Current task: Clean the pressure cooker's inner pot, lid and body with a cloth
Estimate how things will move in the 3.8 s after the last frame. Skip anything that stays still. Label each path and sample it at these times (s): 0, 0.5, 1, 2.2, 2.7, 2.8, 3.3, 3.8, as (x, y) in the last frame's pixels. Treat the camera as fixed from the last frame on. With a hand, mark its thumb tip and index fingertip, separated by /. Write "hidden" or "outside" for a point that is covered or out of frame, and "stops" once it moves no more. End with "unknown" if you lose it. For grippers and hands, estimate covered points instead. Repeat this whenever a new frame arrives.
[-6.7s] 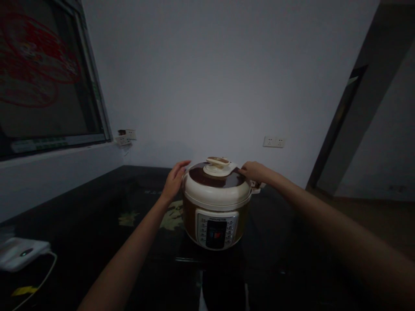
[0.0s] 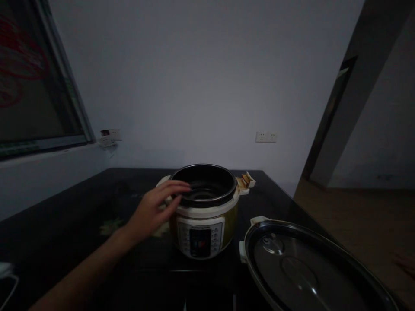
dark metal inner pot: (203, 185) (204, 184) (204, 183) (195, 146) (69, 182) (21, 252) outside outside
left hand: (179, 197)/(189, 192) (181, 175)/(177, 172) (180, 177)/(177, 171) (153, 133)/(154, 120) outside outside outside/(13, 269) (52, 272)/(61, 256)

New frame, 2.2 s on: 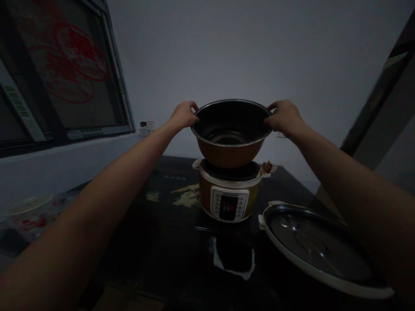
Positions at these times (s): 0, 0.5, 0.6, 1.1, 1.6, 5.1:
dark metal inner pot: (231, 132) (181, 140) (170, 167) (153, 230) (159, 231) (161, 220)
black cloth with white edging: (233, 257) (233, 257) (233, 257) (233, 257) (233, 257) (144, 232)
left hand: (198, 122)/(198, 111) (134, 117)/(131, 107) (120, 144)/(115, 131) (125, 204)/(123, 198) (139, 205)/(139, 200) (138, 234)/(144, 215)
right hand: (266, 122)/(265, 112) (236, 127)/(225, 112) (224, 149)/(212, 133) (189, 210)/(183, 207) (193, 219)/(189, 218) (226, 230)/(219, 224)

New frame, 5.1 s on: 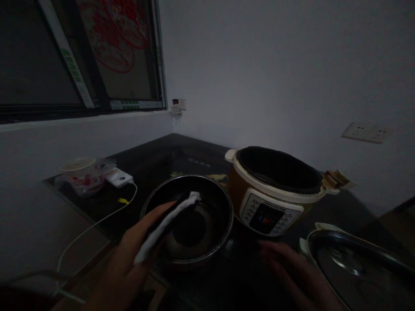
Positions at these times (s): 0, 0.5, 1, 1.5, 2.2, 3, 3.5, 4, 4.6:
black cloth with white edging: (167, 225) (172, 254) (179, 262) (185, 252) (216, 241) (215, 225) (184, 224) (173, 181) (203, 227)
left hand: (162, 232)/(170, 207) (165, 267)/(182, 249) (174, 280)/(187, 252) (178, 281)/(195, 245) (217, 235)/(222, 222) (217, 231)/(221, 221) (185, 240)/(190, 222) (163, 195)/(181, 188) (202, 242)/(215, 233)
right hand: (270, 260)/(259, 245) (212, 190)/(212, 175) (213, 174)/(203, 164) (211, 185)/(193, 166) (206, 195)/(178, 175) (211, 190)/(186, 171) (212, 191)/(188, 171) (214, 186)/(193, 168) (216, 183)/(198, 166)

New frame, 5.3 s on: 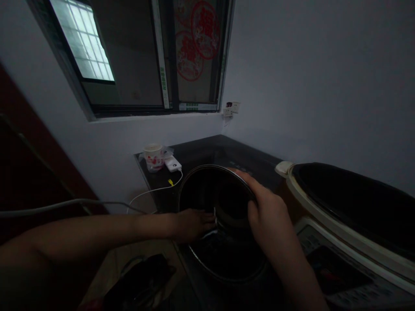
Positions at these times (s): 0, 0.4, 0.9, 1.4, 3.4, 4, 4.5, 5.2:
dark metal inner pot: (224, 222) (224, 220) (218, 221) (217, 217) (219, 218) (225, 222) (230, 221) (229, 216)
black cloth with white edging: (211, 223) (210, 179) (213, 227) hidden (234, 237) (258, 257) (214, 202) (253, 241)
left hand: (202, 236)/(219, 228) (199, 190)/(217, 186) (207, 245)/(222, 234) (251, 253)/(267, 246) (236, 255)/(248, 235) (268, 258)/(281, 243) (216, 224)/(220, 206) (261, 257)/(273, 237)
right hand: (252, 199)/(230, 173) (257, 198)/(235, 171) (248, 202)/(227, 174) (246, 203)/(229, 176) (242, 206)/(221, 183) (257, 212)/(241, 186) (258, 213)/(244, 185) (262, 209)/(254, 180)

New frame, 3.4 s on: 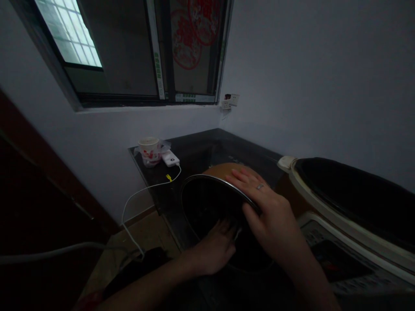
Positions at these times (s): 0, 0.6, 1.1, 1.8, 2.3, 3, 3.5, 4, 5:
dark metal inner pot: (226, 216) (232, 219) (236, 219) (235, 213) (235, 209) (238, 207) (232, 208) (237, 205) (253, 240)
black cloth with white edging: (236, 232) (262, 252) (214, 198) (256, 236) (254, 252) (209, 184) (243, 246) (255, 238) (219, 240)
left hand: (238, 250)/(250, 230) (273, 253)/(285, 238) (217, 219)/(221, 201) (265, 252)/(275, 232) (265, 245)/(279, 233) (205, 206)/(212, 190) (246, 269)/(258, 239) (239, 265)/(261, 235) (217, 277)/(231, 245)
right hand: (249, 203)/(227, 179) (264, 209)/(248, 182) (266, 210)/(251, 182) (270, 205)/(261, 177) (269, 206)/(262, 178) (269, 201)/(266, 176) (268, 206)/(263, 177) (269, 201)/(272, 173) (276, 212)/(259, 187)

